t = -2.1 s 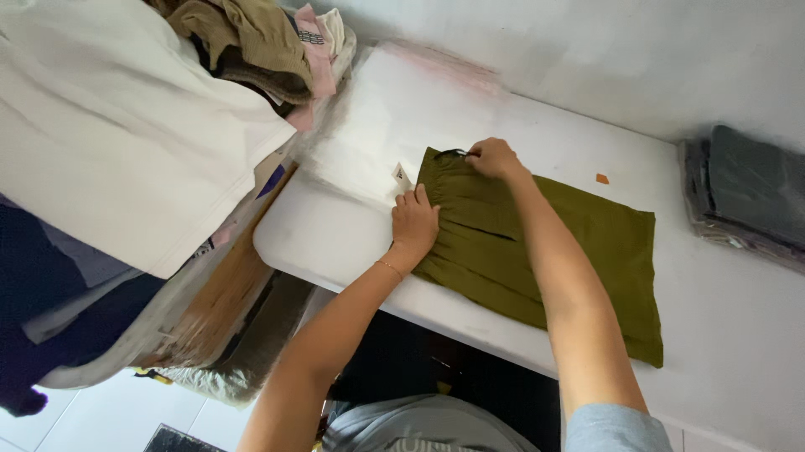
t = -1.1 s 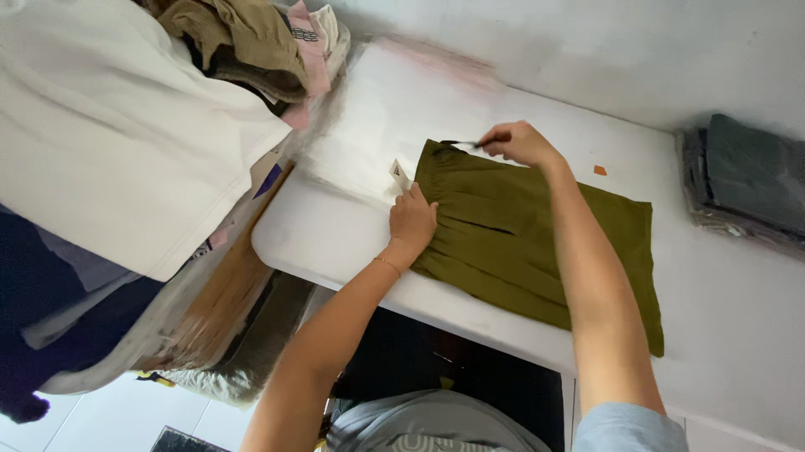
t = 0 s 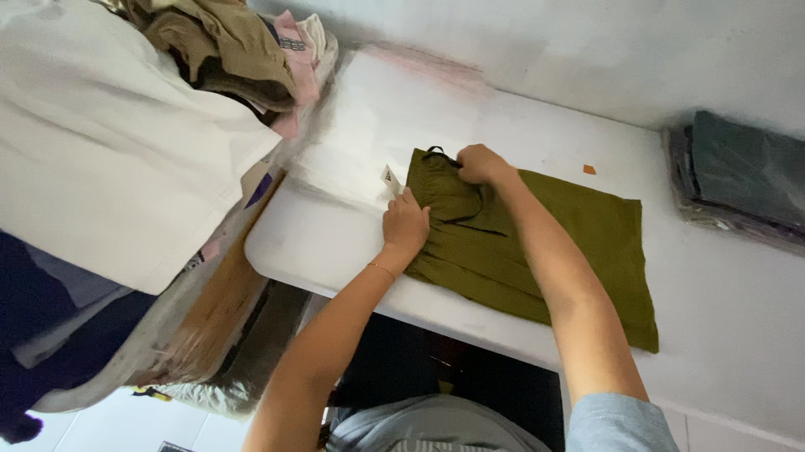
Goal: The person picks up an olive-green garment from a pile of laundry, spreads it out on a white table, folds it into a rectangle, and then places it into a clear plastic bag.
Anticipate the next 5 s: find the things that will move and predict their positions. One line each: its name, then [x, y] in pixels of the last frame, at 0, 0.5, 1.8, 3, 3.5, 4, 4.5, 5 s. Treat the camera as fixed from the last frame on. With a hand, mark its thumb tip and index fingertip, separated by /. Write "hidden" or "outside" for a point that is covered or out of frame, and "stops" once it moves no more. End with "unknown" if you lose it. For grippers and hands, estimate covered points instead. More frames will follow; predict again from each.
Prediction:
olive-green drawstring shorts: [526, 244] [524, 243] [505, 241] [544, 141] [495, 226] [493, 229] stops
left hand: [427, 208]/[406, 192] [427, 209]/[405, 192] [482, 279]/[479, 294] [435, 113]/[420, 135] [409, 227]/[404, 238] [473, 193]/[465, 169] [479, 208]/[472, 196] [460, 247]/[491, 254]
right hand: [464, 174]/[465, 170] [497, 123]/[501, 128] [502, 194]/[502, 186] [658, 195]/[656, 198] [572, 264]/[579, 278] [553, 203]/[564, 212] [548, 190]/[570, 200] [578, 170]/[575, 172]

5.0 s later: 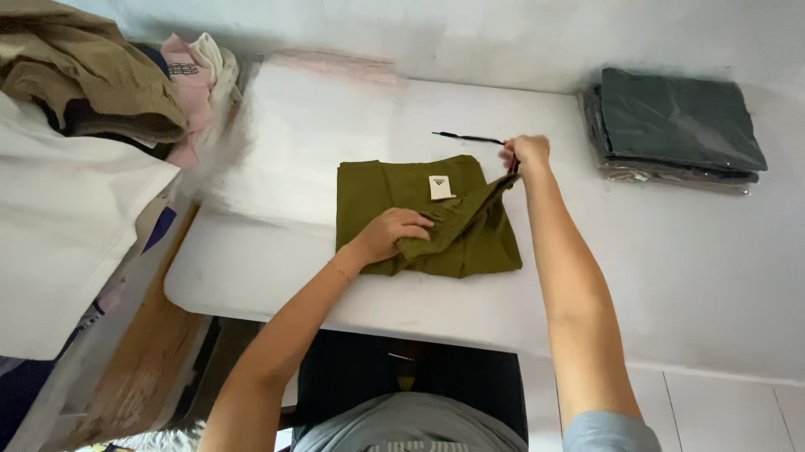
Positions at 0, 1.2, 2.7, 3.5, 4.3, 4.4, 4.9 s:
left hand: [397, 237]/[425, 238] [419, 236]/[432, 240] [397, 223]/[426, 213] [358, 173]/[341, 165] [367, 191]/[366, 176] stops
right hand: [506, 140]/[505, 143] [512, 187]/[522, 188] [469, 206]/[471, 195] [469, 165]/[480, 167] [436, 170]/[452, 158] [438, 172]/[447, 155] [419, 206]/[421, 187]

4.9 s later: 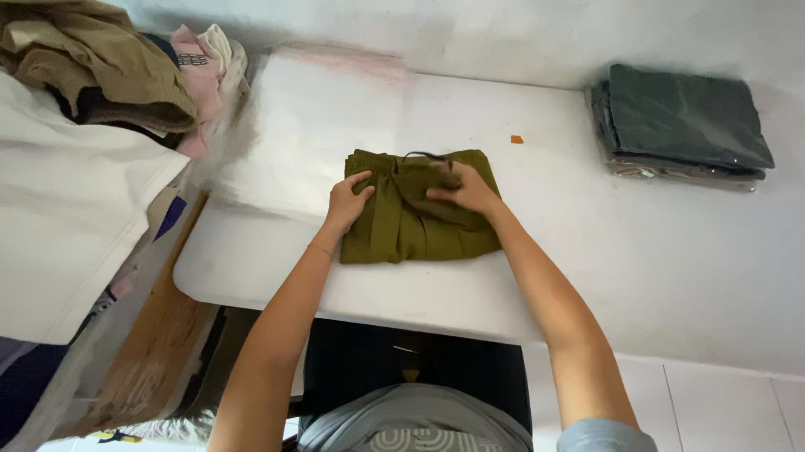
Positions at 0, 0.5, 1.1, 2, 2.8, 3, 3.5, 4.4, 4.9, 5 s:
left hand: [372, 188]/[370, 174] [371, 186]/[368, 170] [371, 187]/[367, 170] [384, 184]/[375, 162] [365, 247]/[337, 243] [357, 246]/[331, 259] [345, 245]/[334, 242] [426, 236]/[423, 212] stops
right hand: [423, 201]/[425, 182] [436, 169]/[457, 179] [449, 173]/[459, 157] [449, 169]/[469, 148] [453, 196]/[463, 176] [459, 191]/[466, 176] [459, 191]/[464, 177] [490, 167]/[493, 161] [494, 168]/[500, 166] [487, 165]/[492, 164]

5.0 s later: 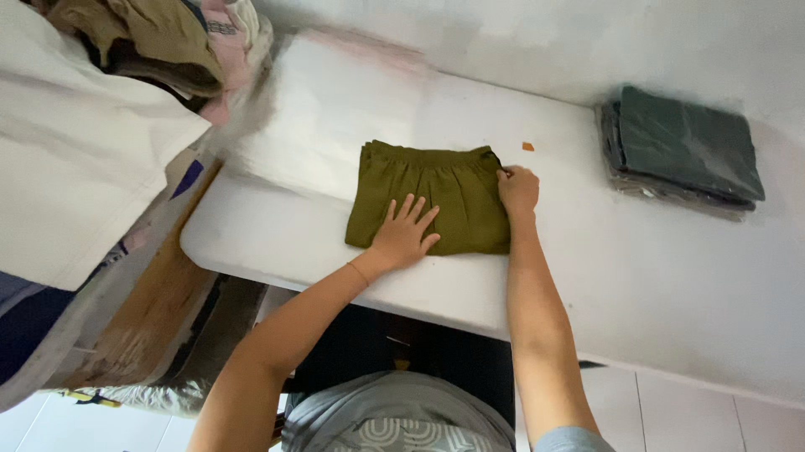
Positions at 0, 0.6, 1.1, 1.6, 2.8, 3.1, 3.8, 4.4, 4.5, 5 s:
olive-green drawstring shorts: [430, 198] [430, 200] [431, 201] [432, 200] [434, 199] [434, 198] [431, 198] [475, 217] [479, 219] [484, 218]
left hand: [439, 233]/[436, 209] [440, 234]/[437, 211] [441, 237]/[438, 212] [439, 235]/[437, 212] [436, 222]/[426, 191] [433, 229]/[423, 204] [385, 249]/[399, 240] [386, 231]/[400, 222] [379, 212]/[390, 203] [356, 171]/[357, 171]
right hand: [500, 174]/[504, 173] [500, 169]/[500, 169] [504, 181]/[513, 184] [487, 174]/[499, 189] [458, 178]/[477, 162] [463, 178]/[482, 162] [488, 200]/[502, 200] [520, 211]/[543, 215] [532, 217]/[561, 223] [473, 176]/[480, 169]

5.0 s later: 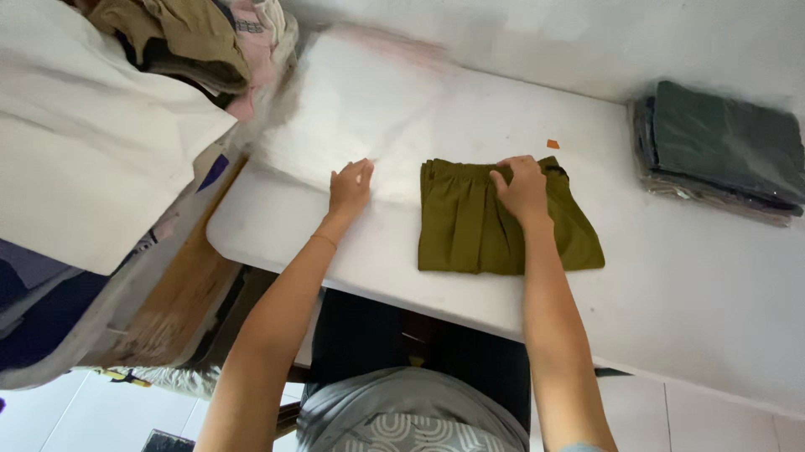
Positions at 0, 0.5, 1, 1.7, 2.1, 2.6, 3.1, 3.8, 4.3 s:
clear plastic bag: [358, 119] [360, 120] [360, 119] [395, 146] [415, 141] [427, 147] [455, 141] [439, 136] [433, 145]
left hand: [374, 169]/[375, 168] [365, 160]/[370, 164] [373, 172]/[373, 176] [448, 241]/[443, 236] [436, 233]/[435, 222] [429, 242]/[424, 233] [427, 224]/[421, 217] [410, 188]/[408, 191] [410, 193]/[402, 194]
right hand: [493, 174]/[500, 167] [480, 177]/[484, 172] [478, 181]/[479, 177] [445, 196]/[490, 142] [502, 170]/[504, 167] [447, 182]/[487, 155] [502, 166]/[506, 164] [507, 166]/[509, 164] [517, 162]/[517, 164]

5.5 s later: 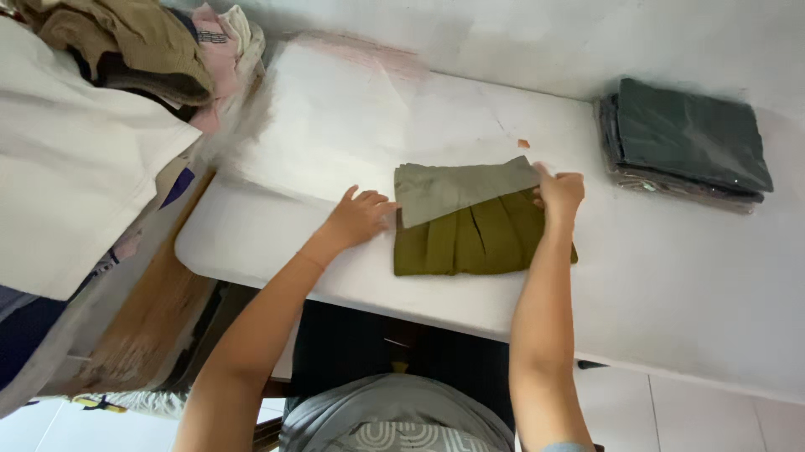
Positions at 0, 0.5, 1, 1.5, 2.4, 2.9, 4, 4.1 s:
clear plastic bag: [447, 138] [434, 143] [396, 148] [383, 142] [448, 132] [389, 163] [364, 149] [364, 149]
left hand: [388, 225]/[395, 204] [402, 216]/[395, 196] [395, 207]/[403, 201] [406, 222]/[396, 214] [437, 243]/[433, 230] [459, 281]/[450, 272] [425, 227]/[405, 236] [434, 227]/[412, 226]
right hand: [538, 181]/[530, 185] [496, 204]/[501, 202] [443, 204]/[443, 205] [428, 206]/[437, 197] [479, 116]/[476, 97] [379, 205]/[370, 204] [509, 200]/[530, 198] [512, 199]/[534, 192]

